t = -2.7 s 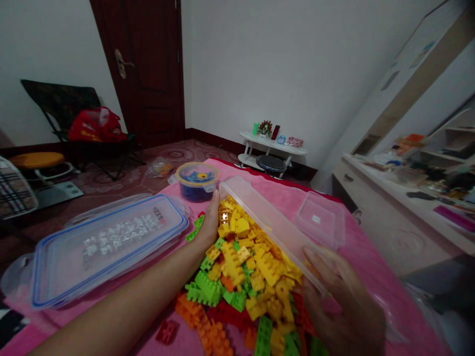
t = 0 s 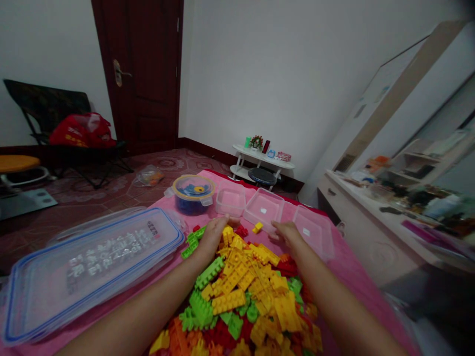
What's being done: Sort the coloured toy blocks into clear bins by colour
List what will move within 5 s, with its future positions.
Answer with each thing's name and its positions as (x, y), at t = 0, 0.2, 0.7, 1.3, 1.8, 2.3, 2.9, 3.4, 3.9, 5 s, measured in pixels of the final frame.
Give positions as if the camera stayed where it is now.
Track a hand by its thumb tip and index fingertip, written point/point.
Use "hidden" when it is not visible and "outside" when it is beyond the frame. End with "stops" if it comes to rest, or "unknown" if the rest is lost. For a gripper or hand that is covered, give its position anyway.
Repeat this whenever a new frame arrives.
medium clear rectangular bin: (264, 208) (264, 208) (273, 215) (289, 221) stops
small clear square bin: (230, 202) (230, 202) (230, 202) (235, 201) (245, 206) stops
large clear rectangular bin: (314, 231) (314, 231) (314, 231) (314, 231) (314, 231) (311, 235) (323, 243) stops
round yellow-rimmed lid: (193, 187) (193, 187) (193, 187) (193, 187) (193, 187) (193, 187) (194, 185) (193, 180) (145, 156) (118, 254)
left hand: (231, 216)/(240, 224) (237, 218)/(242, 223) (241, 220)/(244, 219) (234, 217)/(240, 211) (242, 223)/(246, 227) (242, 223)/(249, 222) (198, 215)/(212, 195) (207, 183)/(212, 179) (123, 132)/(127, 134) unknown
right hand: (270, 220)/(277, 221) (267, 222)/(271, 215) (274, 233)/(273, 237) (289, 242)/(282, 235) (313, 252)/(304, 242) (316, 258)/(303, 255) (289, 259)/(280, 255) (274, 278)/(265, 279) (287, 274)/(278, 272) (297, 270)/(288, 268)

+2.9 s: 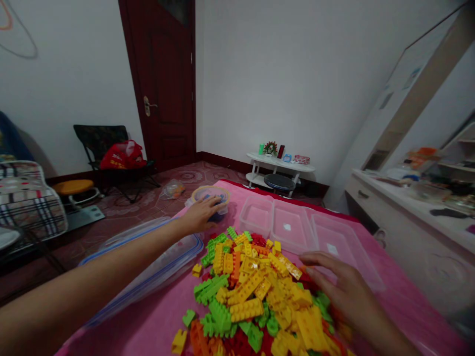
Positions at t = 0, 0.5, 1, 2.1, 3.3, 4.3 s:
round clear container: (212, 208) (212, 208) (212, 208) hidden (294, 255) (298, 259)
round yellow-rimmed lid: (209, 195) (208, 190) (168, 172) (147, 255) stops
left hand: (214, 223)/(226, 203) (221, 192)/(226, 187) (150, 154)/(154, 155) unknown
right hand: (308, 268)/(299, 264) (291, 288)/(283, 289) (305, 284)/(296, 281) (315, 279)/(306, 278) (292, 286)/(304, 241) (300, 292)/(317, 247)

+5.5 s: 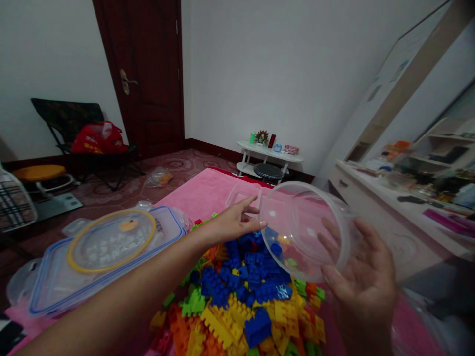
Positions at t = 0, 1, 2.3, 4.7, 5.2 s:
round clear container: (306, 231) (225, 165) (210, 187) stops
round yellow-rimmed lid: (113, 240) (113, 240) (112, 243) (197, 160) (166, 194)
left hand: (269, 224)/(257, 196) (213, 182)/(214, 181) (112, 229)/(113, 214) (182, 152)/(194, 143) unknown
right hand: (321, 256)/(358, 222) (337, 270)/(395, 233) (315, 270)/(312, 258) (292, 282)/(278, 273) (301, 279)/(293, 271)

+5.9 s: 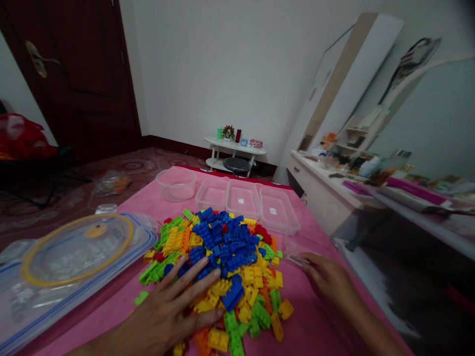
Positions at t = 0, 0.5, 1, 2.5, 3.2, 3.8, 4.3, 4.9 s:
medium clear rectangular bin: (243, 199) (243, 199) (242, 196) (241, 189) stops
narrow clear plastic tray: (306, 257) (301, 245) stops
pile of coloured toy blocks: (221, 267) (221, 267) (221, 267) (221, 267) (217, 266) (219, 262) (219, 258) (218, 251)
left hand: (189, 355)/(225, 315) (210, 214)/(219, 201) (209, 206)/(216, 206) (190, 202)/(196, 190) (183, 353)/(210, 282) (219, 236)/(224, 211) (168, 335)/(180, 265) (224, 255)/(229, 222)
right hand: (305, 265)/(298, 258) (285, 224)/(282, 220) (264, 218)/(253, 209) (290, 243)/(290, 228) (243, 337)/(239, 283) (242, 228)/(240, 209) unknown

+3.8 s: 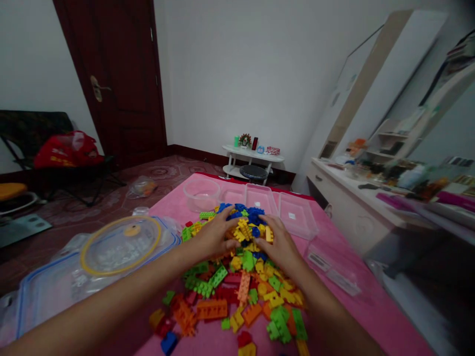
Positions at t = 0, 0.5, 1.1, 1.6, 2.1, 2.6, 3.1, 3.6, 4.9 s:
pile of coloured toy blocks: (237, 272) (238, 266) (238, 258) (236, 259) (238, 260) (241, 258) (240, 252) stops
left hand: (239, 245)/(243, 219) (190, 339)/(202, 271) (245, 266)/(249, 231) (234, 209)/(222, 208) (241, 211)/(240, 212) (250, 208)/(247, 206) (241, 194)/(243, 192) (244, 198)/(244, 197) (236, 206)/(241, 207)

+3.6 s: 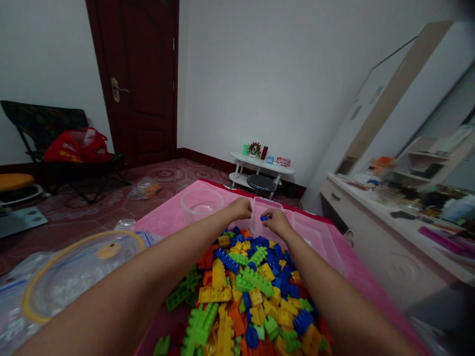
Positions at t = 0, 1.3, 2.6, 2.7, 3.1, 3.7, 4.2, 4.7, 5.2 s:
large clear rectangular bin: (318, 241) (318, 241) (318, 241) (318, 241) (312, 241) (311, 233) (316, 239) stops
narrow clear plastic tray: (375, 342) (375, 342) (375, 342) (375, 342) (375, 342) (375, 342) (374, 332) (348, 300) (351, 293)
left hand: (250, 216)/(251, 215) (240, 226)/(246, 227) (241, 225)/(247, 224) (242, 223)/(247, 222) (228, 215)/(229, 202) (206, 209)/(208, 211) (224, 256)/(232, 238) outside/(230, 351) outside/(190, 321)
right hand: (264, 225)/(260, 219) (257, 222)/(259, 220) (268, 234)/(263, 232) (268, 231)/(263, 230) (294, 240)/(295, 237) (302, 246)/(297, 244) (370, 339)/(363, 306) (364, 313)/(352, 309) (372, 334)/(365, 301)

